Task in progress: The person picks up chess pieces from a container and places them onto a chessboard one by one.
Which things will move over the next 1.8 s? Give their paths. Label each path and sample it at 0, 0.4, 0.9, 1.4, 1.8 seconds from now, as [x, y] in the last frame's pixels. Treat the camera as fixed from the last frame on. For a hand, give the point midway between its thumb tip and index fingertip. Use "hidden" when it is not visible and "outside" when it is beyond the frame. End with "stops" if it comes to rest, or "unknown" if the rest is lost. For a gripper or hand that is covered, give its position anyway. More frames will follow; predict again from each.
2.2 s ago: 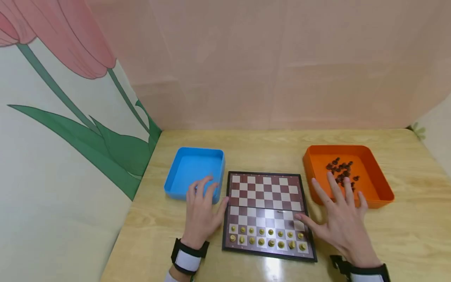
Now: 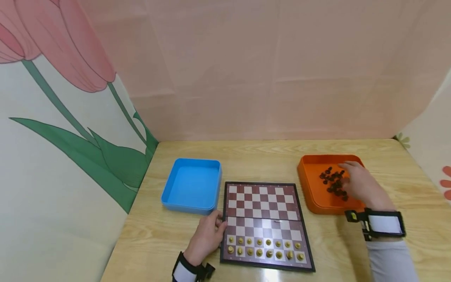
dark chess piece: hidden hidden [342, 174] [340, 165] [322, 164]
right hand: [353, 172] [353, 175] [357, 174] [356, 161] [336, 161]

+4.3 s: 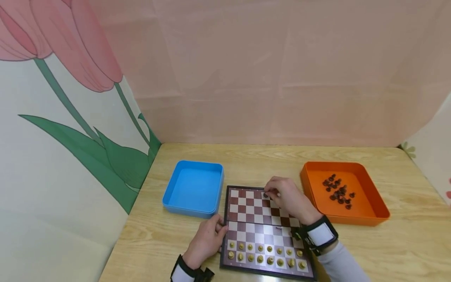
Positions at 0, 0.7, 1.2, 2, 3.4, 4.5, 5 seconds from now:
dark chess piece: hidden hidden hidden hidden [332, 177] [327, 168] [311, 166]
right hand: [277, 194] [276, 195] [288, 184] [330, 165] [345, 177] [340, 166] [323, 165]

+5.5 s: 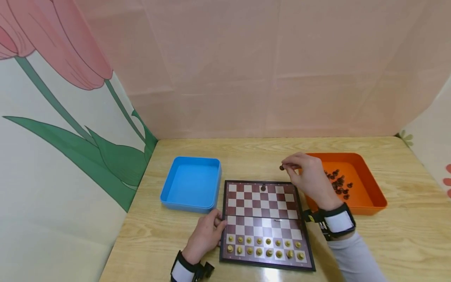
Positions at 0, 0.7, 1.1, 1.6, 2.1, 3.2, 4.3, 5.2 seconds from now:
dark chess piece: [283, 167] [262, 179] [260, 180] [256, 185] stops
right hand: [296, 165] [272, 179] [270, 180] [267, 185] [266, 187] [266, 187] [292, 172] [340, 167]

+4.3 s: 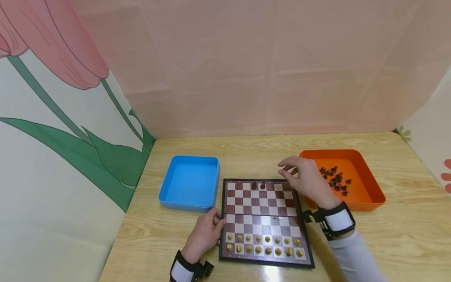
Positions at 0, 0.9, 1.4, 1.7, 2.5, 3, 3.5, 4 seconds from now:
dark chess piece: hidden hidden hidden hidden [338, 179] [337, 179] [340, 176] [338, 170]
right hand: [290, 170] [339, 164] [347, 169] [353, 175] [355, 180] [353, 180] [354, 177] [350, 171]

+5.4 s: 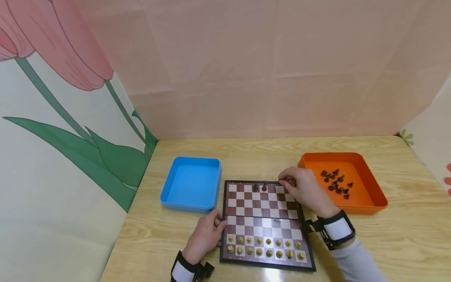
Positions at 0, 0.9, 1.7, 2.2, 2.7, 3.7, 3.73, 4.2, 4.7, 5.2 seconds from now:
dark chess piece: [280, 181] [271, 188] stops
right hand: [291, 181] [283, 187] [283, 187] [283, 188] [293, 181] [326, 171] [327, 171] [343, 170] [348, 174] [352, 177]

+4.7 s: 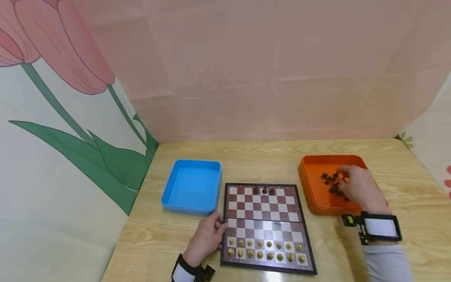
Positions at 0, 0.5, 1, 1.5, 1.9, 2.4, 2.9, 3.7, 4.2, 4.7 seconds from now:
dark chess piece: hidden hidden [339, 181] [338, 180] [339, 179] [336, 175] [323, 172] [295, 179] [285, 186] [281, 189]
right hand: [348, 176] [352, 179] [354, 181] [352, 182] [352, 179] [349, 176] [335, 171] [308, 177] [297, 183] [292, 187]

